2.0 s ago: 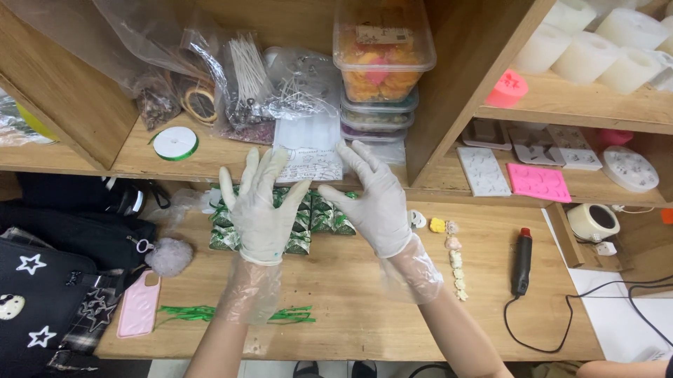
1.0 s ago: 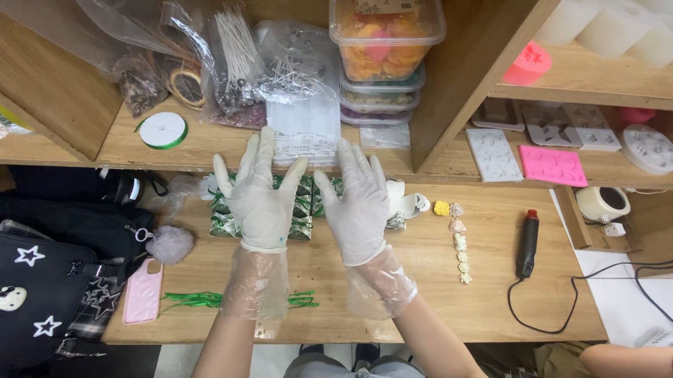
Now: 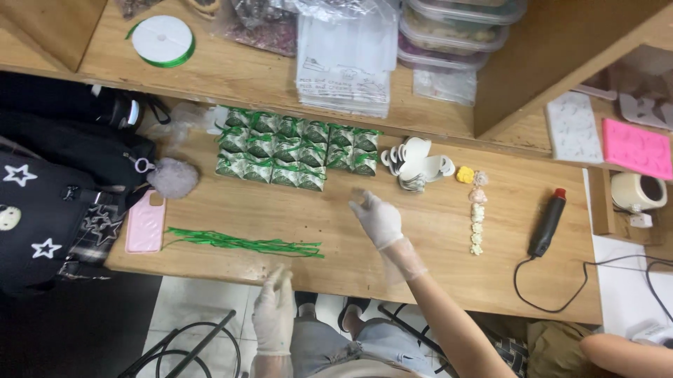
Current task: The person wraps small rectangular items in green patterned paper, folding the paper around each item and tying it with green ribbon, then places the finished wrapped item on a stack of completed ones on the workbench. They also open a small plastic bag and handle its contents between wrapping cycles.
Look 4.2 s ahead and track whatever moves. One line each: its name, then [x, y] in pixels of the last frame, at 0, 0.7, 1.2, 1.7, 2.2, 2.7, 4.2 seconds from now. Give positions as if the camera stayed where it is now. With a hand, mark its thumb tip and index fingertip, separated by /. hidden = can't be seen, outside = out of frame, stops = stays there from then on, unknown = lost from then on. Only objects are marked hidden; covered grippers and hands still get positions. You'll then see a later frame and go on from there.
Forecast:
green patterned paper gift box: [311, 180] [317, 230] [378, 250] [375, 244] [377, 260] [369, 259] [381, 242]
green ribbon piece: [312, 172] [328, 210] [406, 227] [425, 230] [397, 232] [373, 221] [479, 239]
left hand: [282, 279]/[275, 266] [309, 270]/[268, 248] [363, 232]/[351, 206] [365, 224]/[359, 212] [368, 244]/[358, 223] [366, 250]/[360, 232] [379, 241]/[361, 212]
right hand: [351, 205]/[356, 192] [337, 222]/[339, 218] [408, 237]/[408, 225] [453, 219]/[472, 199] [393, 231]/[388, 224] [421, 209]/[428, 201] [479, 237]/[467, 234]

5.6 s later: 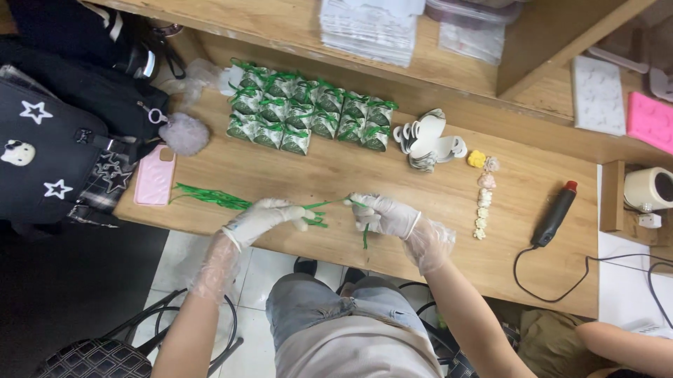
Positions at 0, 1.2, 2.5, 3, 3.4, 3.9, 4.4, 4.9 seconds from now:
green patterned paper gift box: [367, 220] [367, 220] [367, 220] [362, 210] [355, 210] [377, 220] [382, 212] [387, 213]
green ribbon piece: [332, 203] [258, 207] hidden hidden hidden hidden hidden hidden
left hand: [298, 213]/[307, 219] [217, 204]/[191, 166] [323, 218]/[297, 220] unknown
right hand: [360, 196]/[351, 203] [298, 218]/[312, 203] [408, 195]/[415, 184] [367, 219]/[375, 199] [361, 203]/[362, 194] [391, 215]/[387, 218] [395, 208]/[407, 201] [398, 205]/[400, 201]

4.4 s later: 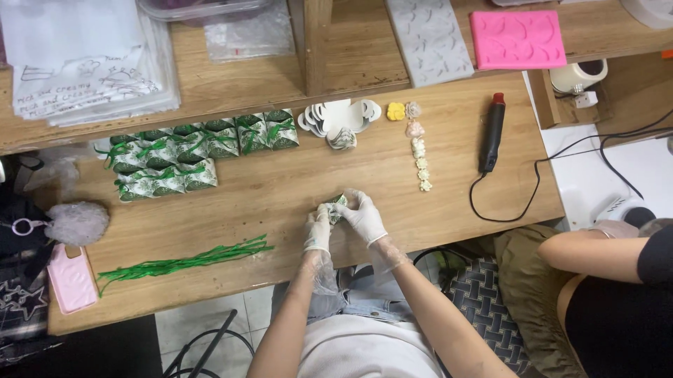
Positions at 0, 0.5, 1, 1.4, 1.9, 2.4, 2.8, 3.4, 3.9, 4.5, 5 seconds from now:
green patterned paper gift box: [333, 209] [335, 211] [326, 207] [324, 205] [334, 209] [326, 214] [327, 216] [341, 212] [335, 212] [343, 121] [336, 118]
small printed plastic bag: hidden hidden hidden hidden hidden hidden hidden [335, 205] [331, 208] [300, 247] [292, 262]
pale green wax flower: hidden hidden hidden hidden hidden hidden hidden hidden hidden [299, 246] [291, 261]
left hand: [324, 205]/[327, 215] [326, 198]/[321, 203] [312, 181]/[316, 189] [352, 222]/[357, 223] [328, 217]/[324, 208] [329, 220]/[326, 215] [325, 220]/[317, 208] [337, 231]/[324, 189] [343, 214]/[337, 210] [318, 254]/[284, 236] [310, 264]/[277, 250]
right hand: [337, 206]/[348, 191] [336, 204]/[339, 198] [336, 229]/[329, 222] [334, 201]/[323, 191] [337, 215]/[337, 210] [331, 215]/[329, 205] [332, 216]/[344, 209] [369, 204]/[364, 200] [368, 206]/[365, 200] [366, 108]/[367, 107] [365, 116]/[367, 114]

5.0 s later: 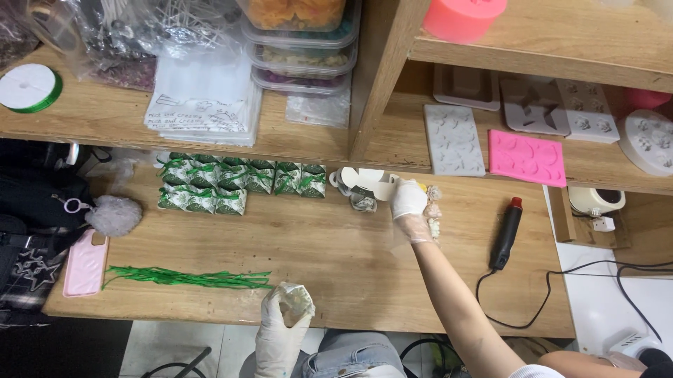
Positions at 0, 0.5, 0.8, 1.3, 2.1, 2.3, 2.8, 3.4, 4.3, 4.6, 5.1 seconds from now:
green patterned paper gift box: [370, 184] [381, 186] [376, 172] [366, 168] [374, 174] stops
small printed plastic bag: [297, 302] [294, 307] [294, 310] [276, 299] [295, 260] [298, 268] [285, 284] [275, 283] [291, 264] [287, 251] [282, 247]
pale green wax flower: [297, 301] [289, 308] [285, 313] [247, 311] [224, 322] [218, 326] hidden hidden hidden [225, 283] [215, 282]
left hand: [312, 311]/[287, 287] [310, 317]/[285, 292] [308, 319]/[283, 294] [294, 306]/[262, 283] [317, 277]/[283, 240] [305, 289]/[272, 242] [274, 271]/[288, 263] [274, 276]/[283, 270] [269, 255]/[291, 242] [270, 247]/[270, 222] [272, 244]/[259, 213]
right hand: [396, 188]/[398, 187] [382, 209]/[389, 207] [373, 188]/[382, 184] [358, 188]/[363, 167] [310, 256]/[289, 240] [319, 256]/[303, 240] [287, 270]/[282, 244] [278, 278]/[269, 256] [307, 296]/[280, 282] [326, 254]/[332, 247] [330, 263]/[319, 254]

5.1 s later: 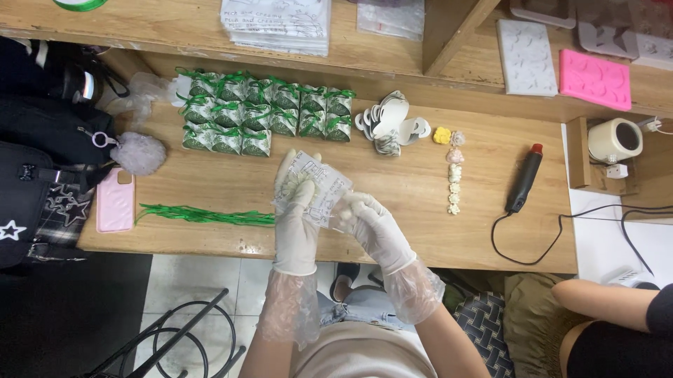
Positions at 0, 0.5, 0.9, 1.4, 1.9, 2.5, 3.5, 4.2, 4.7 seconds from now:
small printed plastic bag: [314, 189] [342, 197] [363, 203] [357, 204] [298, 214] [294, 230] [304, 218] [301, 213] [275, 178]
pale green wax flower: [302, 191] [339, 193] [370, 211] [386, 224] [403, 205] [437, 154] stops
left hand: [308, 183]/[291, 153] [311, 181]/[325, 152] [349, 190]/[358, 160] [331, 186]/[356, 178] [270, 206]/[285, 196] [266, 222]/[276, 214] [275, 209]/[286, 204] [273, 196]/[283, 200] [231, 222]/[234, 208]
right hand: [361, 207]/[349, 199] [366, 205]/[343, 191] [378, 220]/[349, 201] [382, 211]/[363, 195] [405, 200]/[398, 200] [406, 187]/[416, 180] [372, 187]/[372, 186] [302, 181]/[302, 188] [294, 150]/[288, 161]

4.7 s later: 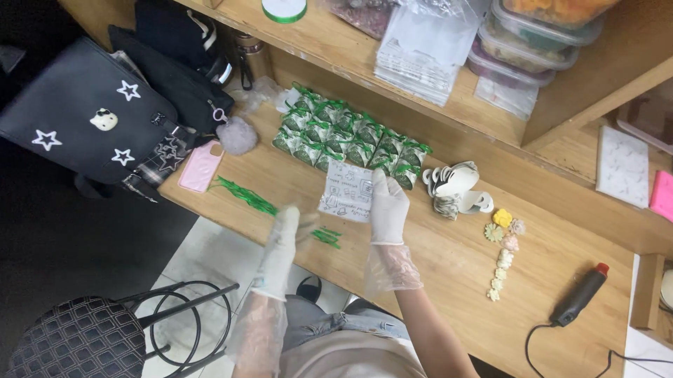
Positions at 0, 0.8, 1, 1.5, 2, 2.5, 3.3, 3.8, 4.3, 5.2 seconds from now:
small printed plastic bag: [348, 191] [349, 246] [356, 252] [367, 267] [384, 248] [523, 82] [420, 66] [421, 64] [421, 64] [431, 62]
left hand: [297, 213]/[301, 203] [337, 234]/[342, 228] [346, 231]/[349, 230] [364, 244]/[367, 245] [373, 211]/[382, 199] [434, 139]/[432, 77] [413, 157]/[407, 115] [416, 156]/[406, 108] [414, 153]/[418, 98] [412, 126]/[376, 56]
right hand: [374, 174]/[364, 181] [355, 216]/[352, 215] [363, 229]/[362, 230] [387, 256]/[383, 231] [415, 265]/[397, 244] [526, 148]/[542, 127] [392, 115]/[404, 72] [370, 117]/[407, 74] [393, 137]/[420, 82] [427, 145]/[488, 84]

